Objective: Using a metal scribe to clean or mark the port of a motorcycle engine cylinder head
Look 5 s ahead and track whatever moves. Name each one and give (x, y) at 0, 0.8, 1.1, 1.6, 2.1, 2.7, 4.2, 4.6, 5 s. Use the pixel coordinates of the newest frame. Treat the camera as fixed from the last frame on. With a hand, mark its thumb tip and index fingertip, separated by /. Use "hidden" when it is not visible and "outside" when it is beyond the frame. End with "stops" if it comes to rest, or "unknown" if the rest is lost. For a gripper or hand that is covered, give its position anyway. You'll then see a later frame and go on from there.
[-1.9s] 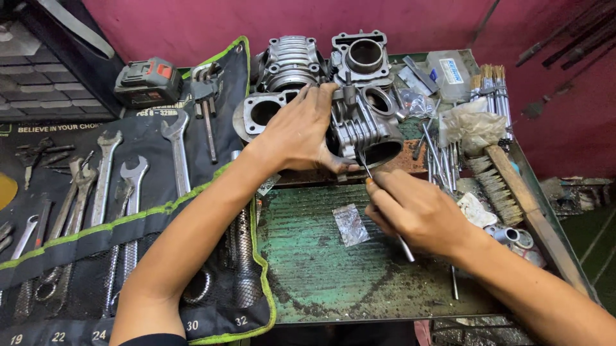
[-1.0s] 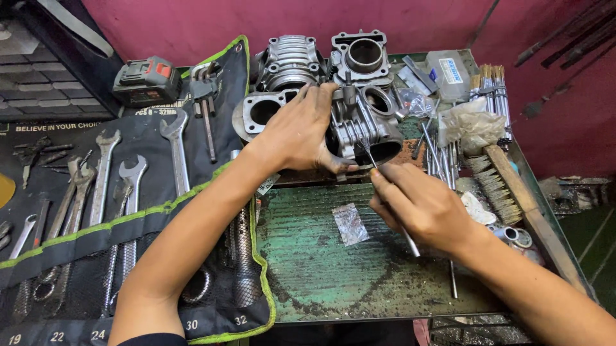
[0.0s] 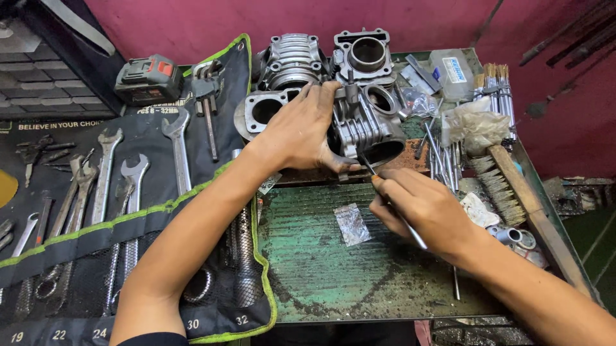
thin metal scribe: (393, 202) (395, 206) (394, 206) (396, 209) (400, 204) (405, 195) (426, 177) (424, 171) (411, 186)
right hand: (375, 198)/(381, 194) (375, 197)/(372, 187) (375, 196)/(371, 187) (376, 197)/(373, 189) (378, 189)/(375, 184) (381, 185)/(379, 176) (399, 169)/(401, 154) (396, 163)/(398, 151) (388, 174)/(388, 170)

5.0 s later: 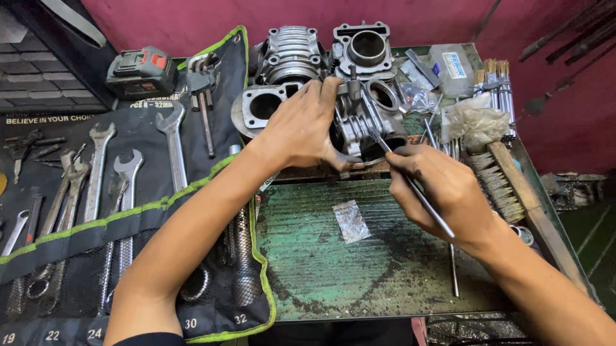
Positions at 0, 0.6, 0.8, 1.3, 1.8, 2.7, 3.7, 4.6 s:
thin metal scribe: (412, 184) (406, 193) (408, 193) (408, 190) (411, 189) (409, 190) (407, 194) (402, 196)
left hand: (353, 182)/(338, 88) (358, 178)/(338, 85) (360, 176)/(339, 86) (363, 173)/(336, 86) (359, 175)/(338, 85) (358, 176)/(336, 83) (357, 178)/(337, 84) (363, 171)/(338, 82)
right hand: (388, 171)/(389, 168) (380, 187)/(388, 185) (382, 186)/(389, 185) (382, 182)/(385, 172) (385, 179)/(389, 173) (387, 178)/(387, 172) (383, 182)/(383, 177) (380, 187)/(380, 176)

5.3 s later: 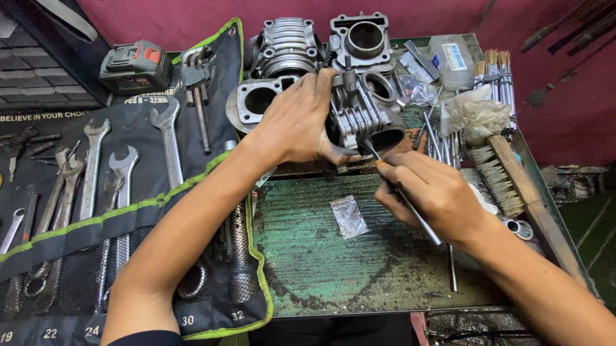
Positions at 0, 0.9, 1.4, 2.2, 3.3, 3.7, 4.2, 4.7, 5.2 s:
thin metal scribe: (401, 192) (395, 196) (399, 194) (415, 190) (423, 120) (446, 123) (450, 129) (434, 124) (430, 124)
right hand: (377, 183)/(380, 176) (374, 187)/(373, 176) (376, 184)/(376, 173) (385, 177)/(386, 167) (391, 135)/(390, 121) (400, 128)/(398, 119) (400, 117)/(401, 115) (398, 126)/(402, 120) (398, 126)/(400, 119)

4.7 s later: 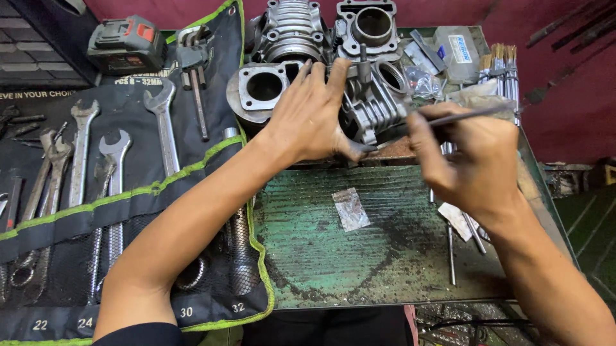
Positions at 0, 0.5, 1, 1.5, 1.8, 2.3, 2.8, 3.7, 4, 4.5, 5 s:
thin metal scribe: (450, 119) (446, 119) (434, 125) (435, 125) (470, 130) (481, 135) (436, 131) (435, 136) (443, 133) (423, 148) (449, 158)
left hand: (366, 167)/(345, 58) (368, 166)/(346, 59) (372, 169)/(347, 63) (370, 168)/(347, 67) (369, 170)/(349, 71) (372, 168)/(345, 67) stops
right hand: (413, 120)/(416, 114) (414, 120)/(415, 113) (406, 128)/(404, 126) (409, 131)/(406, 129) (419, 118)/(417, 105) (435, 124)/(431, 119) (405, 124)/(406, 108) (405, 122)/(406, 118) (410, 116)/(411, 119) (395, 130)/(391, 123) (416, 146)/(413, 144)

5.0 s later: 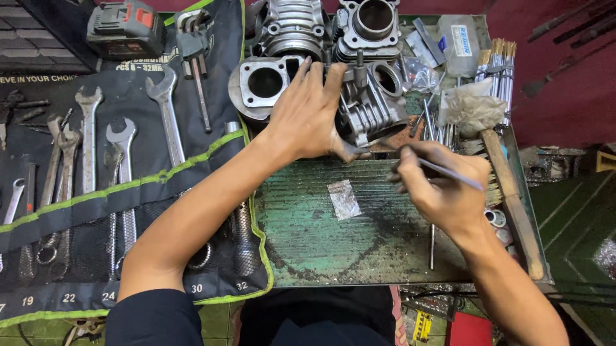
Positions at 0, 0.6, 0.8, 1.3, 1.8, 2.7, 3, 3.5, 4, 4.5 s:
thin metal scribe: (430, 165) (431, 158) (425, 169) (446, 156) (429, 157) (434, 183) (428, 170) (417, 91) (435, 108) (429, 131)
left hand: (362, 170)/(340, 68) (359, 168)/(344, 66) (358, 171)/(345, 66) (363, 175)/(344, 72) (362, 176)/(346, 72) (355, 176)/(349, 63) (344, 168)/(346, 60) (347, 171)/(347, 62) (346, 165)/(345, 56) (345, 163)/(346, 56)
right hand: (402, 154)/(400, 149) (404, 139)/(401, 129) (400, 156)/(402, 146) (413, 135)/(406, 126) (404, 140)/(395, 134) (416, 163)/(411, 156) (403, 155)/(404, 139) (389, 82)/(392, 77) (408, 94)/(402, 87) (397, 118)/(398, 109)

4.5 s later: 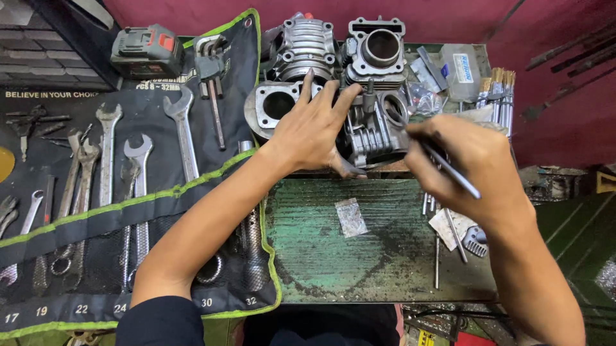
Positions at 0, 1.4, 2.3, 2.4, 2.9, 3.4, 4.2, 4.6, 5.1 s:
thin metal scribe: (438, 159) (436, 138) (430, 199) (451, 213) (437, 197) (481, 180) (431, 160) (425, 162) (413, 169)
left hand: (354, 182)/(358, 83) (365, 185)/(359, 87) (360, 185)/(360, 79) (355, 184)/(361, 72) (367, 170)/(358, 62) (386, 164)/(382, 62) (366, 128)/(375, 55) (361, 132)/(367, 51) (358, 144)/(366, 55)
right hand: (408, 145)/(409, 137) (412, 130)/(410, 117) (409, 186)/(403, 175) (414, 198)/(408, 195) (417, 189)/(417, 185) (465, 156)/(469, 150) (414, 151)/(424, 130) (414, 156)/(418, 134) (400, 161)/(401, 139)

